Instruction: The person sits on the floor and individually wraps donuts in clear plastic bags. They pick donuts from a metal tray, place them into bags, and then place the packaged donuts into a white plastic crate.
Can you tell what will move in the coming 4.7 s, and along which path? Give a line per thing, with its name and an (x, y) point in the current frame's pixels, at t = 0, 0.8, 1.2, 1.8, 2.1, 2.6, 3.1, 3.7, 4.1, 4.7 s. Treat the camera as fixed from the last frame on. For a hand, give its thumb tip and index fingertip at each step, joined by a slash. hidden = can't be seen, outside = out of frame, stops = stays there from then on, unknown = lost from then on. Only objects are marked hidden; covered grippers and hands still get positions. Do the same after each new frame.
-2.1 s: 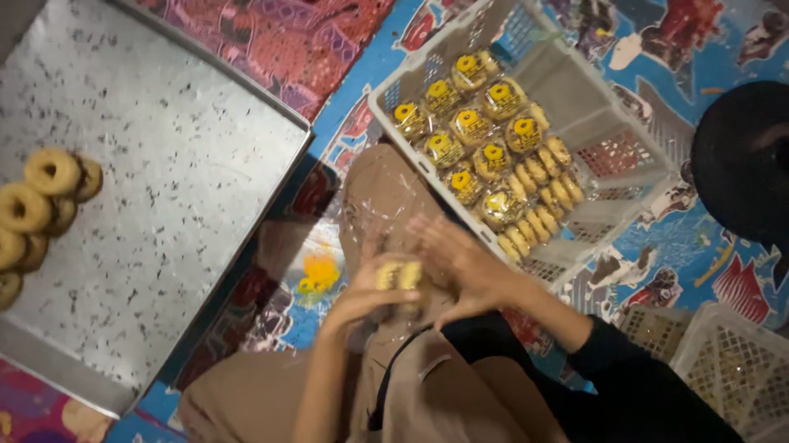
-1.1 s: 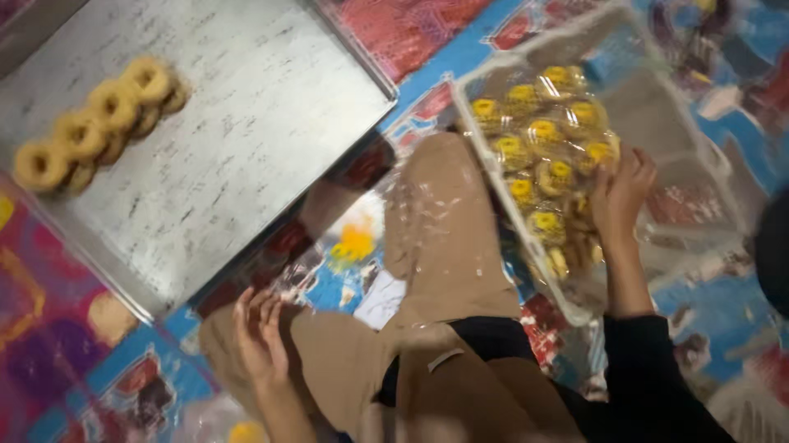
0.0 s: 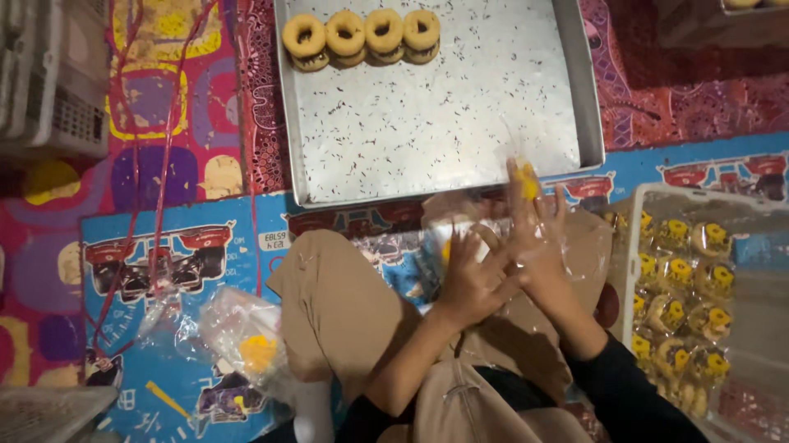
chocolate sprinkle donut: (420, 28) (427, 99) (448, 216) (418, 228) (495, 320) (461, 284) (477, 294) (368, 303) (353, 253) (396, 220)
clear bag with yellow label: (524, 182) (309, 228) (359, 192) (418, 234) (508, 331) (473, 298) (479, 304) (371, 303) (357, 254) (396, 219)
left hand: (507, 269)/(481, 235) (281, 228)/(293, 217) (327, 189)/(347, 171) (401, 237)/(362, 211) (474, 277)/(467, 275) (465, 320)/(470, 312) (429, 330)/(431, 325) (350, 274)/(356, 270) (337, 250)/(332, 253) (398, 209)/(385, 212)
right hand: (482, 248)/(509, 207) (422, 109)/(421, 76) (451, 241)/(479, 186) (435, 256)/(463, 207) (513, 279)/(505, 242) (495, 283)/(488, 273) (459, 327)/(452, 315) (482, 238)/(470, 211) (376, 240)/(375, 245) (444, 220)/(445, 218)

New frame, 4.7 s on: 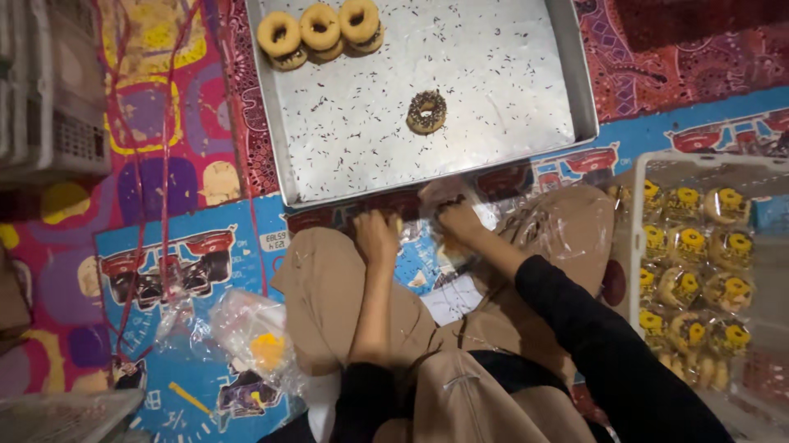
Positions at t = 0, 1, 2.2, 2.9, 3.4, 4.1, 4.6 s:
chocolate sprinkle donut: (394, 226) (386, 241) (386, 241) (386, 241) (386, 241) hidden hidden
chocolate sprinkle donut: (427, 112) (390, 137) (459, 271) (378, 279) (391, 287) (384, 240) (384, 240)
clear bag with yellow label: (394, 226) (386, 241) (386, 241) (386, 241) (386, 241) hidden hidden
clear bag with yellow label: (454, 228) (309, 222) (458, 276) (378, 273) (391, 287) (384, 240) (384, 240)
clear bag with yellow label: hidden hidden hidden hidden hidden (446, 216) (325, 192)
left hand: (396, 216)/(383, 220) (273, 237)/(294, 219) (456, 313)/(450, 312) (352, 243)/(352, 245) (374, 279)/(353, 267) (446, 222)/(433, 214) (289, 196)/(300, 179)
right hand: (444, 222)/(445, 220) (391, 166)/(398, 93) (481, 316)/(466, 298) (402, 259)/(395, 246) (408, 278)/(411, 284) (458, 234)/(458, 231) (366, 190)/(347, 158)

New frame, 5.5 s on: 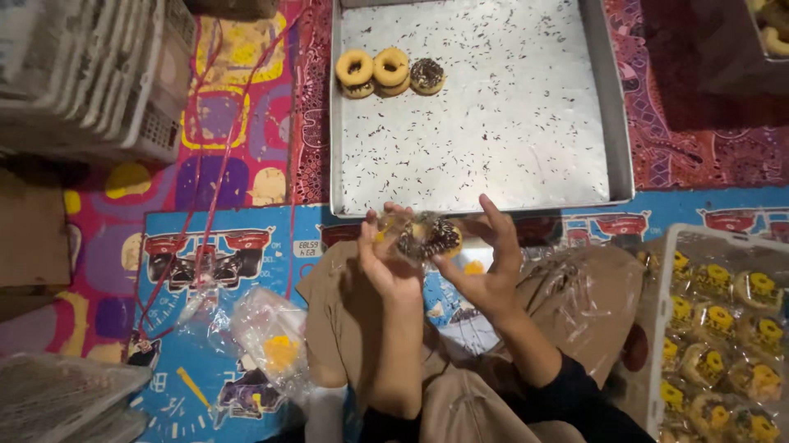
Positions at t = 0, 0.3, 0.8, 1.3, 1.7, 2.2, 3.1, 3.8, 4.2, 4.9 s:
chocolate sprinkle donut: (416, 269) (416, 269) (416, 269) (416, 269) (416, 269) (416, 269) (452, 268) outside outside outside
chocolate sprinkle donut: (430, 237) (406, 246) (479, 350) (489, 312) (417, 332) (388, 310) outside outside stops
clear bag with yellow label: (394, 231) (395, 241) (481, 349) (491, 317) (418, 334) (388, 310) hidden hidden hidden hidden
left hand: (364, 225)/(373, 209) (390, 248)/(380, 203) (474, 303)/(471, 295) (487, 342)/(483, 336) (407, 302)/(408, 287) (371, 318)/(367, 320) (463, 280)/(457, 255) (699, 406)/(693, 381) (562, 302)/(576, 305) (465, 269)/(483, 274)
right hand: (439, 258)/(484, 200) (447, 282)/(470, 217) (487, 321)/(478, 275) (494, 354)/(498, 339) (548, 270)/(550, 259) (411, 306)/(410, 314) outside outside outside outside

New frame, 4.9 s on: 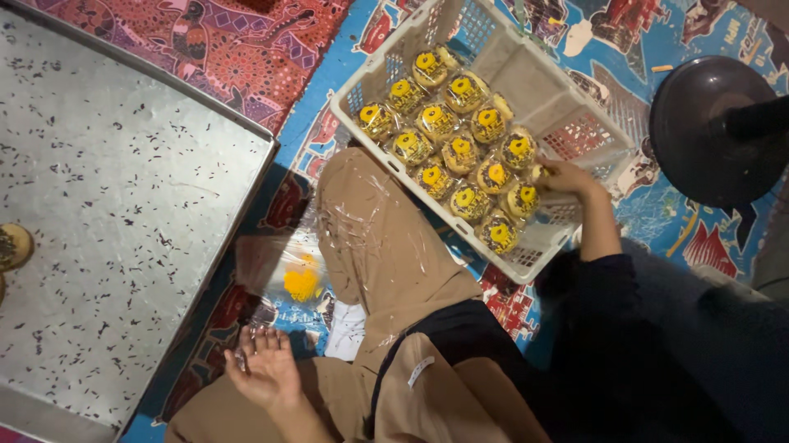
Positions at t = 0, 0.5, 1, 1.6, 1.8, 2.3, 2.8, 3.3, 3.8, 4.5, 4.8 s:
chocolate sprinkle donut: (542, 174) (537, 179) (536, 199) stops
chocolate sprinkle donut: (12, 246) (12, 246) (12, 246) (12, 246) (12, 246) (12, 246) (6, 259) (209, 399) (234, 386) outside outside
clear bag with yellow label: hidden hidden hidden (306, 302) (291, 305) (228, 376) outside outside (210, 436) outside outside
left hand: (225, 354)/(245, 330) (219, 371)/(232, 349) (354, 333)/(349, 323) outside outside (207, 404)/(180, 402) outside outside (198, 434)/(179, 413) outside outside
right hand: (532, 187)/(533, 159) (529, 174)/(538, 136) (242, 327)/(241, 333) (287, 299)/(285, 290) (285, 304)/(282, 301) (271, 389)/(244, 374) outside (207, 440)/(134, 400) outside outside outside

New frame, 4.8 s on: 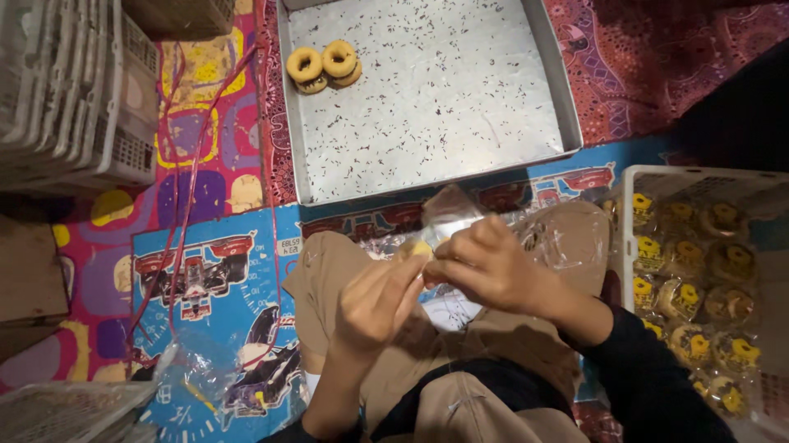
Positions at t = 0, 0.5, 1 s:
chocolate sprinkle donut: (417, 252) (372, 266) (356, 270)
clear bag with yellow label: (417, 252) (373, 262) (356, 276)
left hand: (421, 278)/(417, 266) (350, 223)/(351, 223) (344, 284)/(340, 288)
right hand: (447, 276)/(439, 260) (396, 236)/(387, 225) (440, 246)/(443, 240)

